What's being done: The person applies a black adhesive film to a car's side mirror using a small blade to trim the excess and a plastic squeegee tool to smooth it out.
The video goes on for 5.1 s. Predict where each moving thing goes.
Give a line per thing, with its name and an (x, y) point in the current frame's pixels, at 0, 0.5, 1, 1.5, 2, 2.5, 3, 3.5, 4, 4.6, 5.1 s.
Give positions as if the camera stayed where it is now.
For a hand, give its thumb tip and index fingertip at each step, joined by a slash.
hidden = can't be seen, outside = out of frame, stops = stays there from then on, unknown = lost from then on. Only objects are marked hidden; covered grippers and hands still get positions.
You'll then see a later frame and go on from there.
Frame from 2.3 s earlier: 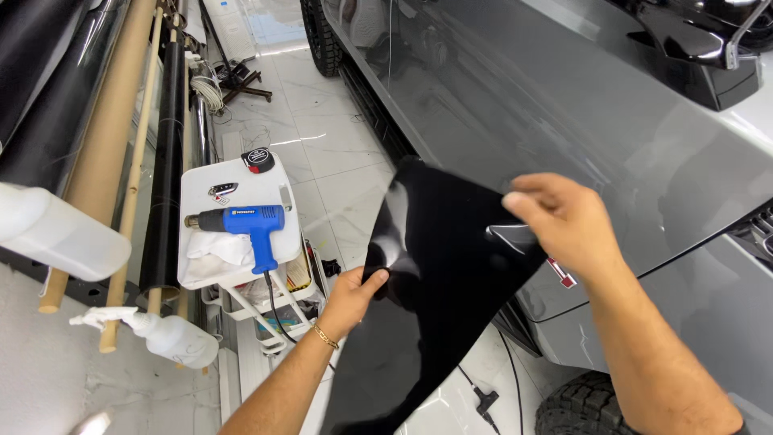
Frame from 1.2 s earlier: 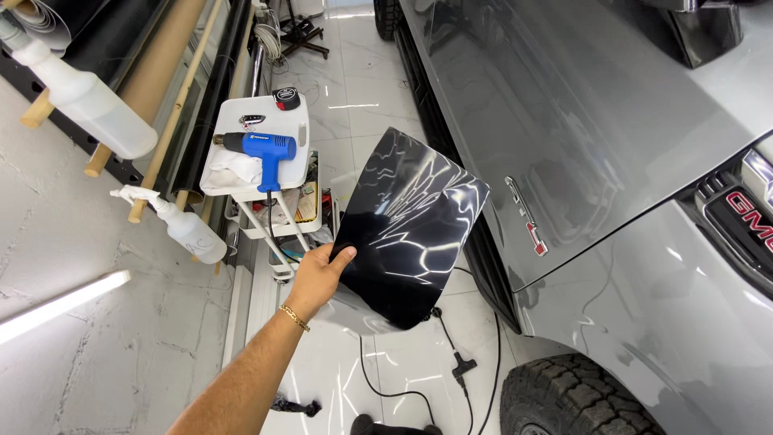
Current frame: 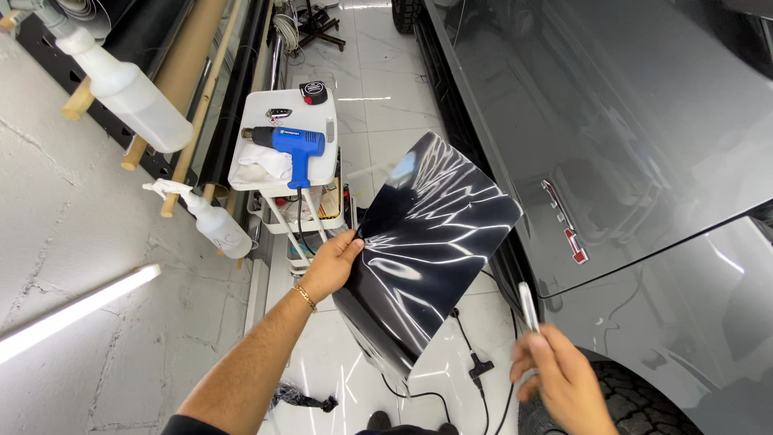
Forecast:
glossy black vinyl film piece: (429, 230) (432, 253) (445, 227) (464, 236) (465, 262) (456, 196) (434, 184) (337, 193) (265, 122) (221, 73) (191, 76)
glossy black vinyl film piece: hidden hidden hidden hidden hidden hidden (388, 264) (339, 260) (283, 212) (288, 173) (301, 158)
slim silver utility knife: (529, 312) (439, 285) (413, 283) (419, 286) (414, 297) (408, 244) (493, 273) (486, 278) (350, 186) hidden hidden
left hand: (361, 241)/(362, 252) (368, 274)/(380, 263) (377, 266)/(382, 243) (388, 272)/(393, 251) (392, 265)/(391, 266) (386, 220)/(383, 218) (363, 187)/(361, 188) (289, 193)/(289, 201) (208, 143)/(213, 144) (205, 98)/(214, 103) (210, 78)/(218, 85)
right hand: (528, 338)/(521, 358) (455, 304)/(476, 322) (437, 298)/(438, 292) (439, 303)/(439, 292) (443, 312)/(437, 307) (431, 265)/(426, 264) (505, 285)/(505, 290) (496, 281)/(507, 306) (362, 198)/(359, 197) (302, 166)/(301, 172) (325, 144)/(328, 147)

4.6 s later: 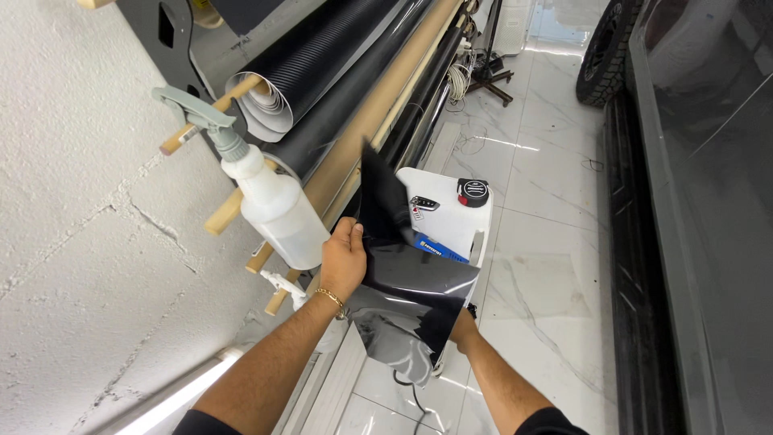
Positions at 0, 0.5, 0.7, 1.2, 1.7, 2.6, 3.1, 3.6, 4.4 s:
glossy black vinyl film piece: (384, 199) (351, 193) (391, 195) (371, 244) (383, 235) (349, 131) (338, 148) (452, 210) outside
glossy black vinyl film piece: (411, 308) (432, 282) (486, 260) (475, 125) (372, 101) (301, 49) (354, 292) (354, 292) hidden
left hand: (355, 226)/(362, 231) (370, 200)/(375, 209) (375, 189)/(371, 190) (339, 248)/(334, 250) (344, 234)/(340, 234) (320, 100)/(311, 99) (341, 97)/(335, 95) (388, 157)/(392, 158) outside
right hand: (432, 315)/(427, 316) (476, 319)/(475, 316) (507, 271)/(507, 269) (494, 122)/(497, 120) (375, 65)/(373, 57) (399, 107)/(401, 99) (398, 167)/(414, 146) (504, 168)/(522, 133) outside

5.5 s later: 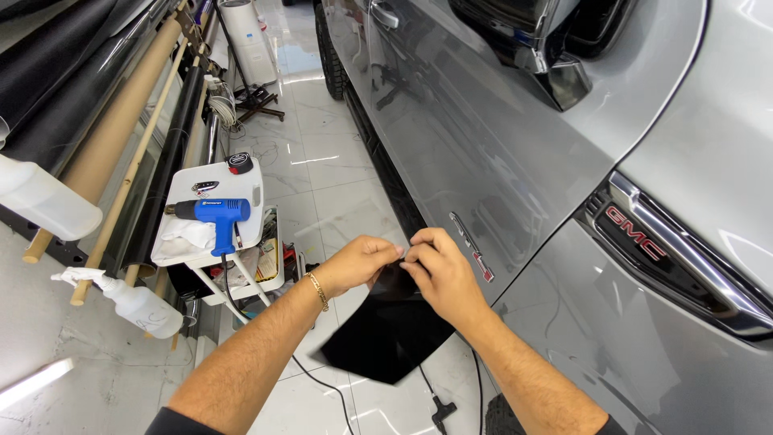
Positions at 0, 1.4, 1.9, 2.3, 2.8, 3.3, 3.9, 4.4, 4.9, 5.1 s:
glossy black vinyl film piece: (384, 329) (477, 283) (475, 227) (568, 85) outside outside outside outside outside outside
left hand: (398, 251)/(394, 266) outside/(379, 416) (409, 241)/(403, 250) (527, 78)/(504, 76) outside outside outside outside outside outside
right hand: (404, 264)/(411, 263) (489, 206)/(487, 199) (529, 167)/(523, 133) (637, 1)/outside outside outside outside outside outside outside

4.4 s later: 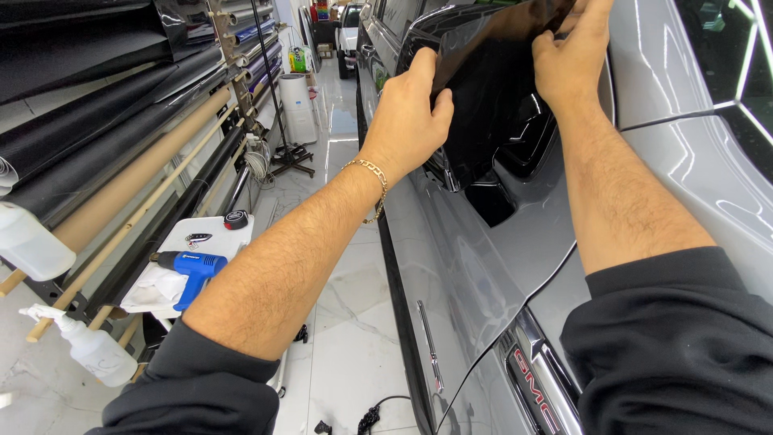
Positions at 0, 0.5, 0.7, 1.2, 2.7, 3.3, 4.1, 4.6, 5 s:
glossy black vinyl film piece: (489, 85) (473, 94) (469, 93) (466, 86) (461, 90) (457, 86) (449, 99) (456, 93) (457, 86)
left hand: (443, 92)/(436, 81) (434, 85)/(423, 86) (434, 81)/(424, 87) (434, 61)/(409, 89) (419, 57)/(393, 91) (415, 61)/(381, 91) (438, 90)/(412, 110) (440, 142)/(418, 166) (439, 145)/(407, 166)
right hand: (550, 38)/outside (518, 81)/(551, 74) (507, 97)/(529, 100) (487, 81)/(525, 89) (474, 112)/(498, 70) unknown

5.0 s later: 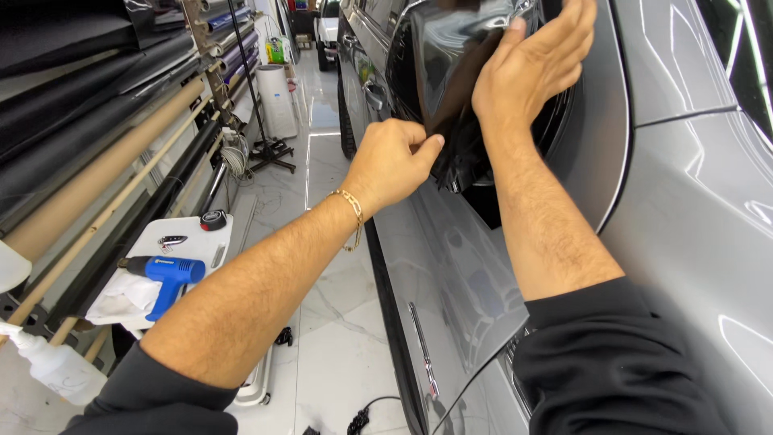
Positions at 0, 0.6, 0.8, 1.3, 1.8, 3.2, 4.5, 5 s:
glossy black vinyl film piece: (457, 73) (457, 81) (459, 74) (458, 77) (470, 74) (477, 83) (458, 89) (463, 77)
left hand: (436, 138)/(402, 162) (444, 119)/(447, 122) (448, 101)/(421, 132) (440, 94)/(401, 128) (450, 107)/(417, 78) (358, 128)/(332, 96) (406, 93)/(413, 101) (411, 95)/(408, 105)
right hand: (523, 26)/outside (544, 17)/outside (515, 40)/(562, 10) (556, 6)/outside unknown

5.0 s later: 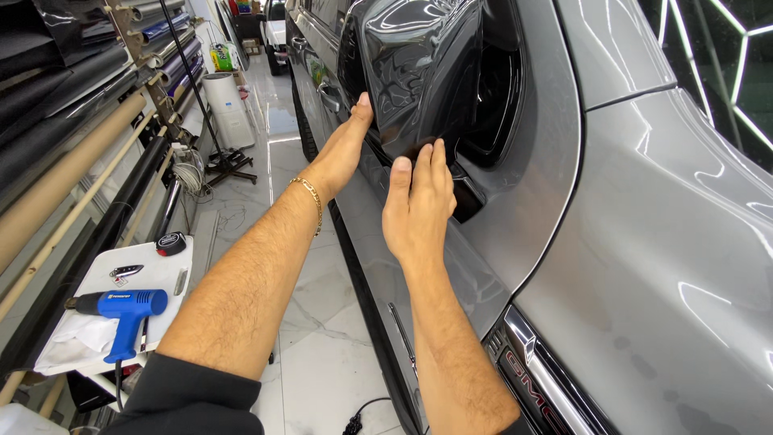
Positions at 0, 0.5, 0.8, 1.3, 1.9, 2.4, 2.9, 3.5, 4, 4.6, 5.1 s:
glossy black vinyl film piece: (417, 75) (417, 90) (416, 96) (419, 95) (423, 87) (422, 73) (424, 74) (423, 77) (425, 65) stops
left hand: (366, 97)/(364, 107) (367, 97)/(365, 111) (363, 114)/(362, 118) (430, 179)/(426, 189) (417, 169)/(417, 182) (424, 167)/(429, 181) (431, 162)/(433, 174) (434, 162)/(429, 176) (436, 161)/(429, 176) stops
right hand: (403, 164)/(425, 149) (423, 158)/(439, 146) (424, 160)/(433, 156) (437, 143)/(446, 143) (464, 138)/(464, 140) (469, 125)/(482, 124) (487, 125)/(503, 110) (454, 119)/(446, 146) (462, 130)/(452, 143) (469, 126)/(457, 140) (454, 137)/(495, 134)

